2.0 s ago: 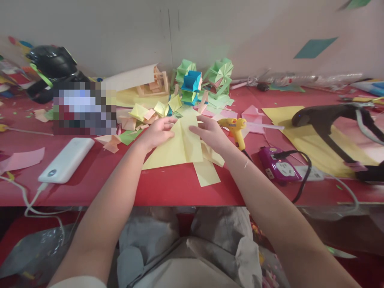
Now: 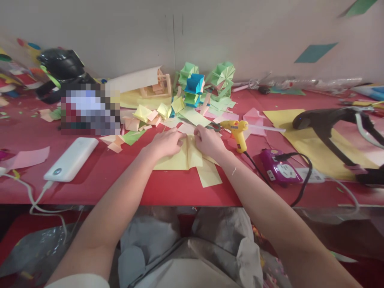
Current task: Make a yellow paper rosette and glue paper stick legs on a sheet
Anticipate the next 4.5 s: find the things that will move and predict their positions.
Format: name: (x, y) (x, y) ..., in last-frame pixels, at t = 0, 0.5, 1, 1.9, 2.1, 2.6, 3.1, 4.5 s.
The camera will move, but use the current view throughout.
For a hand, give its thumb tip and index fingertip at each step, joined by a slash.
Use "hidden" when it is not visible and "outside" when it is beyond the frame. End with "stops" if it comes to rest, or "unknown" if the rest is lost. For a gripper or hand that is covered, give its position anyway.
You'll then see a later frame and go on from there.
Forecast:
yellow paper sheet: (184, 154) (184, 153) (184, 153) (185, 148) (186, 148) (187, 142) (188, 141) (192, 139)
left hand: (182, 141)/(185, 140) (182, 141)/(186, 137) (182, 141)/(187, 136) (182, 138)/(182, 139) (182, 138)/(181, 140) (181, 136)/(181, 136) (181, 135)/(179, 136) (181, 143)/(178, 138)
right hand: (198, 137)/(194, 135) (197, 137)/(195, 134) (199, 135)/(196, 132) (198, 137)/(194, 133) (200, 139)/(195, 136) (197, 138)/(195, 134) (193, 140)/(197, 136) (198, 147)/(199, 139)

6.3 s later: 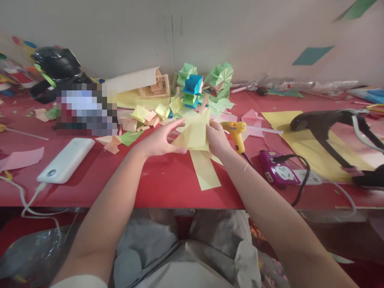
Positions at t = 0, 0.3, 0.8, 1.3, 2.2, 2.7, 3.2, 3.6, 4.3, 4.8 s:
yellow paper sheet: (193, 133) (193, 128) (191, 123) (187, 119) (184, 133) (182, 143) (180, 146) (176, 146) (174, 151) (174, 151)
left hand: (187, 151)/(188, 118) (188, 141)/(193, 128) (185, 130)/(187, 121) (178, 125)/(180, 119) (179, 140)/(179, 122) (190, 136)/(185, 129) (189, 135)/(185, 126) stops
right hand: (196, 121)/(196, 124) (195, 121)/(200, 120) (197, 120)/(197, 115) (201, 120)/(198, 116) (196, 125)/(199, 116) (189, 130)/(192, 132) (191, 125)/(191, 126) (193, 125)/(191, 123) (190, 128)/(188, 128) (190, 129)/(188, 128)

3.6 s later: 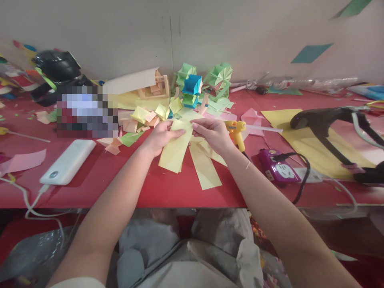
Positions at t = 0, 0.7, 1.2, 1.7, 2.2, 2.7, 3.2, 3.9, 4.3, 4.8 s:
yellow paper sheet: (176, 146) (174, 151) (174, 151) (174, 151) (175, 150) (176, 149) (176, 149) (174, 152) stops
left hand: (187, 132)/(185, 125) (186, 135)/(185, 126) (187, 135)/(186, 127) (187, 135)/(182, 128) (188, 133)/(182, 127) (183, 125)/(178, 126) (184, 125)/(180, 126) (188, 131)/(182, 127) (186, 130)/(181, 129) (186, 129)/(181, 128)
right hand: (193, 125)/(191, 123) (190, 128)/(188, 128) (190, 129)/(188, 128) (188, 128)/(189, 130) (185, 129)/(189, 133) (189, 128)/(187, 125) (190, 126)/(189, 125) (186, 130)/(186, 131) (187, 133)/(186, 132) (189, 133)/(187, 132)

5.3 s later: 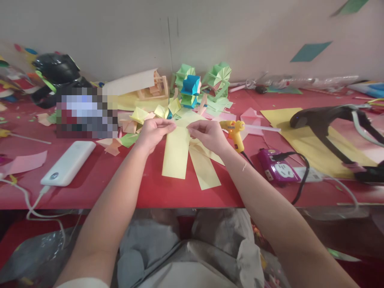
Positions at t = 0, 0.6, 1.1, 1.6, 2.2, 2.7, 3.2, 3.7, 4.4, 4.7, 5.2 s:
yellow paper sheet: (177, 151) (182, 141) (181, 133) (186, 129) (188, 127) (194, 117) (184, 135) (188, 140) (181, 144) stops
left hand: (179, 125)/(175, 124) (179, 123)/(177, 126) (181, 127)/(177, 128) (180, 129)/(178, 134) (180, 136)/(176, 136) (185, 135)/(180, 133) (184, 132)/(180, 133) (182, 131)/(184, 125) (186, 133)/(182, 128) (187, 131)/(184, 133) (187, 133)/(186, 131)
right hand: (189, 132)/(187, 130) (195, 124)/(194, 123) (201, 118)/(199, 119) (205, 115)/(203, 115) (209, 110)/(207, 109) (193, 121)/(196, 128) (185, 129)/(190, 136) (190, 129)/(186, 128) (182, 132)/(185, 133) (182, 132)/(188, 135) (184, 127)/(189, 133)

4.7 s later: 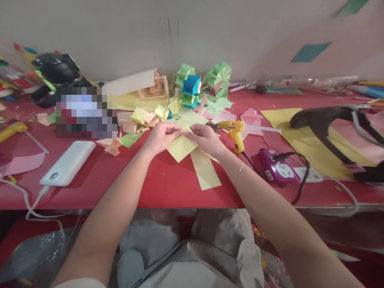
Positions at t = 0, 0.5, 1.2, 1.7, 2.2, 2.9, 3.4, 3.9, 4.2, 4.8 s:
yellow paper sheet: (182, 145) (184, 143) (184, 144) (187, 142) (186, 144) (184, 140) (192, 130) (184, 134) (189, 137) (184, 136)
left hand: (187, 131)/(185, 133) (187, 133)/(186, 131) (187, 135)/(185, 131) (187, 131)/(187, 129) (189, 135)/(186, 132) (185, 134)/(181, 131) (185, 132)/(186, 126) (187, 129)/(181, 130) (189, 131)/(184, 126) (184, 128)/(182, 124)
right hand: (182, 132)/(188, 135) (185, 127)/(189, 134) (186, 126)/(190, 133) (188, 124)/(194, 132) (183, 133)/(191, 135) (185, 139)/(186, 135) (189, 133)/(194, 131) (187, 128)/(186, 128) (188, 126)/(187, 125) (189, 126)/(187, 122)

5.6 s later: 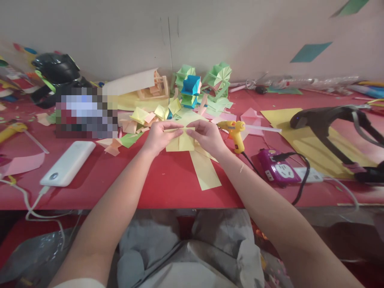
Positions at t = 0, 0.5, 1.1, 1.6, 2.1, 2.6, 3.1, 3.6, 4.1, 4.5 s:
yellow paper sheet: (181, 141) (182, 141) (181, 141) (182, 144) (181, 145) (182, 143) (183, 146) (185, 148) (184, 152) (181, 148)
left hand: (186, 130)/(184, 126) (187, 131)/(182, 127) (186, 127)/(182, 128) (187, 130)/(183, 132) (186, 130)/(183, 133) (188, 130)/(182, 133) (188, 134)/(182, 138) (186, 136)/(183, 138) (189, 136)/(185, 137) (184, 128)/(177, 134)
right hand: (185, 130)/(187, 129) (186, 128)/(189, 128) (187, 128)/(189, 126) (185, 136)/(193, 135) (185, 133)/(194, 136) (185, 129)/(192, 136) (184, 129)/(193, 134) (187, 131)/(192, 136) (185, 135)/(192, 142) (185, 134)/(191, 141)

